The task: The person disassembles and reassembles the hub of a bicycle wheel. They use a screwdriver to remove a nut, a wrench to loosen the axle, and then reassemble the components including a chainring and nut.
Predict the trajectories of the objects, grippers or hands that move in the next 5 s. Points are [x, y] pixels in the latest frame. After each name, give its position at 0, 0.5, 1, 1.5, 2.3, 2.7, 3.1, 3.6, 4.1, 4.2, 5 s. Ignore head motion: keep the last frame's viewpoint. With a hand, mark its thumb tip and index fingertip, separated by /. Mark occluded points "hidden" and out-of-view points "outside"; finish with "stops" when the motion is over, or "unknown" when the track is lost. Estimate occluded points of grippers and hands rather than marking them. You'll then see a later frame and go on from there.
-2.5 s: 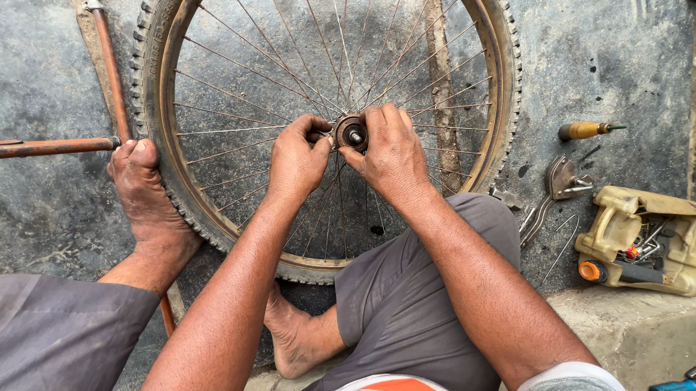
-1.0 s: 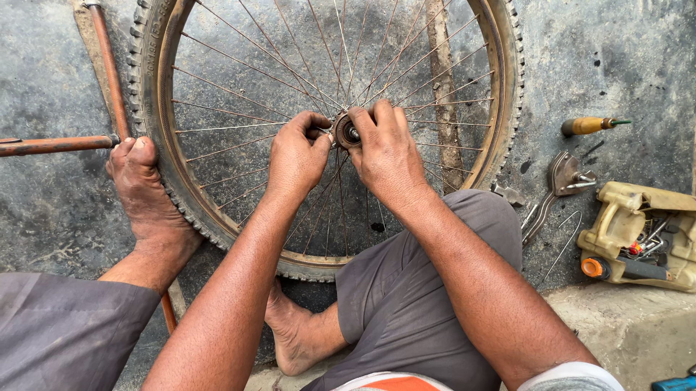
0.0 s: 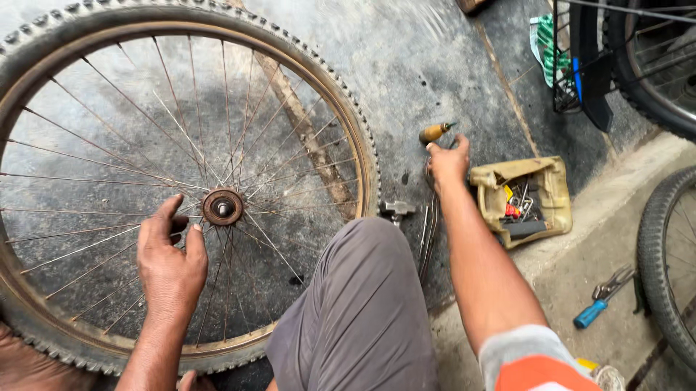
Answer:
bicycle wheel: [179, 187] [206, 192] [203, 193] stops
small yellow oil bottle with green nozzle: [435, 133] [385, 135] [252, 195] [249, 191] [250, 189] [257, 191] [261, 195] [261, 202] [244, 229] [242, 235] [237, 235]
left hand: [192, 228]/[178, 198] [219, 229]/[192, 196] [217, 222]/[187, 196] [216, 217]/[189, 194] [215, 218]/[187, 194] [215, 217]/[187, 195] [214, 217]/[186, 194] [214, 217]/[185, 194] [205, 219]/[186, 194] stops
right hand: [427, 145]/[455, 133] [378, 149]/[390, 127] [247, 207]/[251, 180] [243, 203]/[248, 179] [245, 201]/[249, 177] [252, 202]/[257, 178] [256, 206]/[261, 181] [255, 214]/[259, 190] [242, 244]/[243, 216] [240, 249]/[238, 222] [235, 252]/[235, 226]

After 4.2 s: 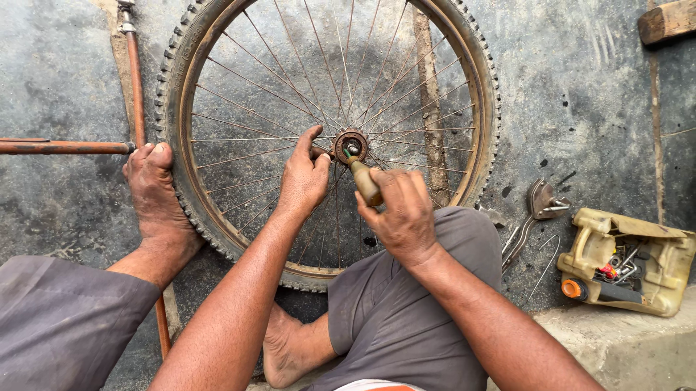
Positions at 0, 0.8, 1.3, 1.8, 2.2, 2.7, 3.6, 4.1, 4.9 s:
bicycle wheel: [329, 128] [328, 127] [327, 127] [325, 127] [326, 128] [326, 128] [327, 127] [325, 129] [312, 124]
small yellow oil bottle with green nozzle: [365, 182] [360, 181] [364, 183] [374, 181] [374, 182] [376, 178] [379, 175] [398, 167] [539, 193]
right hand: [359, 195]/[373, 169] [352, 195]/[367, 171] [357, 197]/[373, 176] [366, 192]/[383, 172] [368, 193]/[383, 172] [368, 190]/[385, 168] [370, 186]/[387, 167] [390, 173]/[410, 160] [528, 189]/[552, 183]

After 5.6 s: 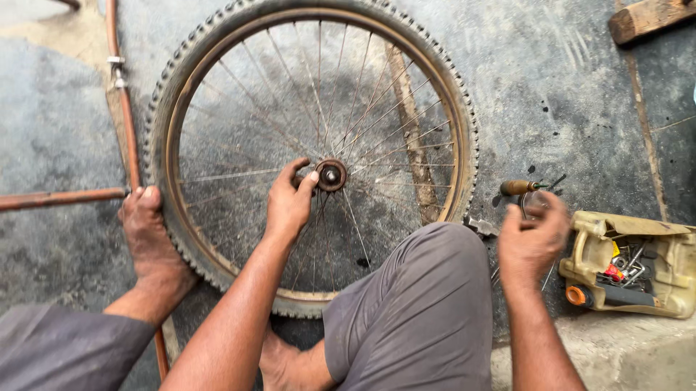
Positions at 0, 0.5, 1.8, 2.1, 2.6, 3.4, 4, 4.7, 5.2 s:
rusty round freewheel: [331, 175] [322, 182] [320, 174] [321, 173] [322, 171] [321, 171] [318, 169] [320, 169] [327, 172]
left hand: [313, 174]/[304, 159] [304, 181]/[302, 164] [300, 178]/[301, 158] [300, 177]/[300, 157] [304, 179]/[300, 157] [304, 178]/[301, 157] [304, 177]/[300, 157] [305, 177]/[302, 156] [313, 182]/[303, 156]
right hand: [508, 207]/[540, 191] [322, 198]/[321, 167] [325, 187]/[315, 157] [319, 194]/[321, 154] [320, 189]/[327, 154] [320, 187]/[325, 156] [319, 183]/[309, 163] [327, 183]/[311, 167] [342, 176]/[347, 157]

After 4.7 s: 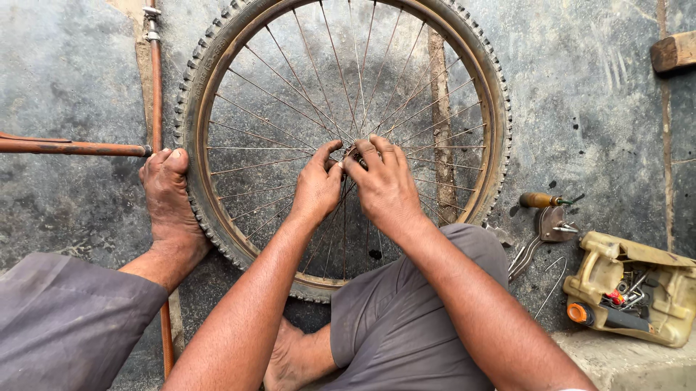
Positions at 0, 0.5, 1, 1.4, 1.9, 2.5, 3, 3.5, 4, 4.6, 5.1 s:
bicycle wheel: [344, 142] [342, 139] [338, 143] [339, 144] [343, 145] [345, 143] [347, 144] [343, 150] [359, 150] [362, 144] [336, 130]
rusty round freewheel: [358, 157] [362, 161] [360, 163] [360, 164] [362, 165] [364, 166] [364, 166] [369, 170] [392, 172] [376, 161] [388, 163]
left hand: [340, 164]/[337, 142] [347, 170]/[337, 142] [357, 180]/[340, 147] [361, 181]/[339, 149] [365, 187]/[336, 154] [367, 188]/[339, 157] [368, 184]/[341, 153] [356, 187]/[343, 153] [356, 199]/[338, 166] [352, 193]/[338, 169] [348, 189]/[336, 164]
right hand: [365, 172]/[351, 154] [378, 166]/[383, 147] [376, 154]/[379, 149] [374, 153]/[377, 154] [373, 156]/[381, 158] [378, 158]/[383, 157] [378, 160]/[383, 156] [378, 162]/[383, 154] [367, 173]/[393, 147] [371, 175]/[388, 139] [369, 171]/[374, 147]

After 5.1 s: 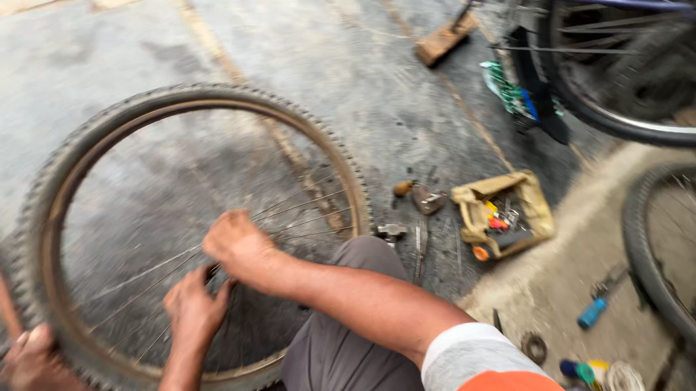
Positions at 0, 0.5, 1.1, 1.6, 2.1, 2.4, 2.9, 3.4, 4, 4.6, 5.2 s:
bicycle wheel: [194, 241] [198, 236] [228, 234] [230, 229] [230, 219] [226, 230] [213, 234] stops
metal wrench with wide plate head: [425, 212] [425, 210] [435, 192] [167, 238] [217, 276] [230, 264] [234, 256] [226, 264] [237, 244] [242, 246] [245, 248]
left hand: [232, 281]/[211, 267] [211, 279]/[201, 268] [241, 238]/[238, 238] [223, 259]/[230, 263] [218, 315]/[235, 330] [228, 298]/[244, 315] [230, 291]/[239, 302] [226, 284]/[240, 302] [262, 287]/[269, 284] [257, 277]/[271, 284] [246, 277]/[268, 292]
right hand: [230, 259]/[225, 237] [417, 232]/[433, 221] [446, 256]/[454, 254] [308, 250]/[320, 243] [282, 301]/[289, 267] [275, 327]/[279, 293] [270, 307]/[286, 290] [198, 243]/[178, 214] [241, 309]/[213, 286] [228, 299]/[227, 280] [267, 256]/[275, 233]

